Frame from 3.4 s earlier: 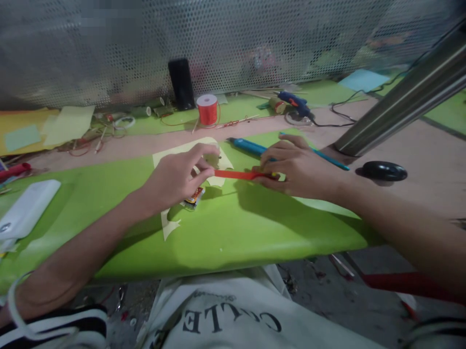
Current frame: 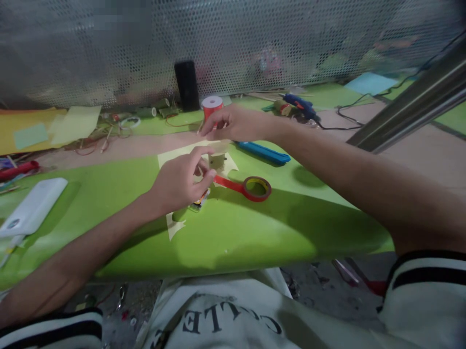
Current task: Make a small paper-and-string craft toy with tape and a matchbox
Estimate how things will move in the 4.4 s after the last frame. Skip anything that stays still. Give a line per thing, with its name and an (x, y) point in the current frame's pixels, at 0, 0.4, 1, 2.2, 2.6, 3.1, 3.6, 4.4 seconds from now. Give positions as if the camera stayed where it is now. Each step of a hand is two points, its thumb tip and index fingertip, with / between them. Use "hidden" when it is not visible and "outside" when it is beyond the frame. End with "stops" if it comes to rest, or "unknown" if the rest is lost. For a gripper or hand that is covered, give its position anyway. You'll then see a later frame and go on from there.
red tape roll: (256, 188) (256, 189) (256, 188) (271, 171) (269, 156) (271, 154) (277, 156) (269, 154)
left hand: (214, 173)/(214, 154) (214, 170)/(212, 148) (215, 170)/(214, 147) (216, 171)/(218, 148) (217, 171)/(216, 145) (215, 158)/(214, 158) (215, 162)/(215, 162) (215, 156)/(213, 157)
right hand: (205, 137)/(204, 136) (217, 153)/(209, 149) (217, 155)/(209, 151) (261, 176)/(269, 179) (265, 162)/(271, 165) (267, 161)/(276, 162) (273, 162)/(282, 165) (266, 159)/(272, 161)

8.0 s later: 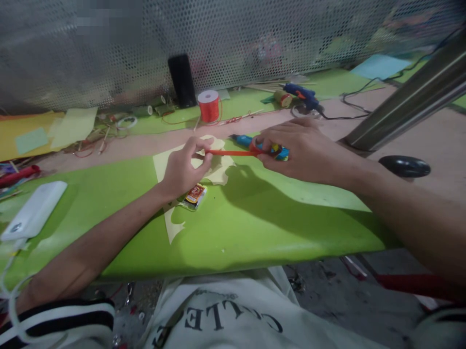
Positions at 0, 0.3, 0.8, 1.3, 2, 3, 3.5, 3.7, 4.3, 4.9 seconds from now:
red tape roll: (265, 147) (265, 146) (267, 137) (266, 138) (263, 147) (251, 132) (262, 133) (260, 133) (241, 127) (243, 127)
left hand: (210, 156)/(208, 151) (211, 157)/(210, 153) (211, 156)/(206, 157) (211, 156)/(211, 151) (215, 158)/(217, 153) (217, 157)/(218, 155) (217, 154)/(226, 152) (218, 156)/(226, 153) (218, 155)/(228, 146) (221, 154)/(228, 148)
right hand: (263, 153)/(271, 155) (263, 152)/(269, 154) (264, 144)/(269, 147) (263, 145)/(261, 147) (261, 156)/(263, 157) (248, 140)/(251, 139) (259, 141)/(265, 141) (258, 140)/(263, 139) (239, 133)/(238, 133) (241, 132)/(239, 132)

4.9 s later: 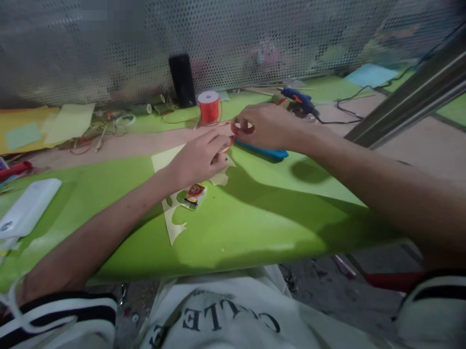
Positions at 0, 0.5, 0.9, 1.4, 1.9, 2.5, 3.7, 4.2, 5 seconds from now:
red tape roll: (243, 128) (238, 125) (247, 128) (241, 126) (231, 126) (224, 127) (228, 129) (239, 126) (235, 123)
left hand: (222, 154)/(228, 148) (224, 150)/(226, 144) (225, 150)/(226, 149) (222, 150)/(225, 151) (226, 152)/(225, 144) (228, 155)/(220, 146) (231, 161)/(220, 145) (227, 159)/(223, 147) (228, 161)/(218, 146)
right hand: (241, 133)/(239, 133) (235, 131)/(232, 131) (245, 134)/(243, 135) (239, 132)/(237, 133) (227, 133)/(227, 132) (221, 132)/(220, 132) (219, 133)/(222, 131) (235, 133)/(233, 130) (234, 132)/(230, 131)

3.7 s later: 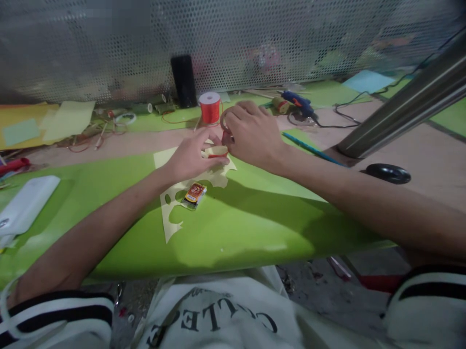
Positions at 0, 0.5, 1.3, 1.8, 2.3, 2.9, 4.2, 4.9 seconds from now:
red tape roll: (229, 130) (240, 127) (235, 124) (230, 129) (237, 118) (261, 114) (253, 156) (260, 168)
small tube with yellow paper cap: (216, 153) (216, 152) (215, 152) (216, 155) (221, 149) (217, 136) (211, 149) (213, 160)
left hand: (231, 162)/(221, 146) (227, 160)/(224, 147) (228, 161)/(218, 147) (225, 167)/(221, 151) (230, 159)/(222, 142) (221, 135)/(229, 144) (229, 162)/(218, 146) (228, 169)/(218, 153)
right hand: (220, 134)/(222, 131) (236, 134)/(233, 131) (234, 133)/(230, 132) (227, 134)/(224, 136) (237, 128)/(234, 129) (253, 129)/(247, 130) (241, 165)/(261, 169) (245, 178)/(262, 181)

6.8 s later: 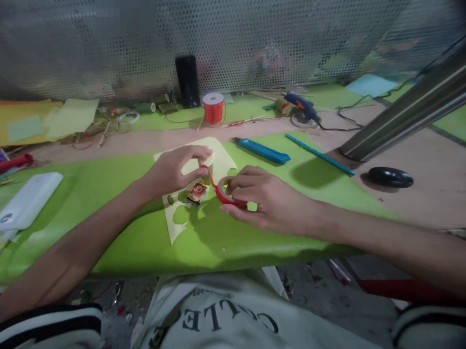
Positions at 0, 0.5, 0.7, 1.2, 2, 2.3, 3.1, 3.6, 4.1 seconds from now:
red tape roll: (232, 193) (238, 188) (240, 185) (240, 184) (239, 177) (240, 176) (240, 166) (240, 159) (242, 169)
right hand: (223, 205)/(237, 213) (227, 203)/(239, 209) (228, 200)/(241, 207) (230, 197)/(243, 204) (230, 189)/(241, 197) (232, 188)/(241, 195) unknown

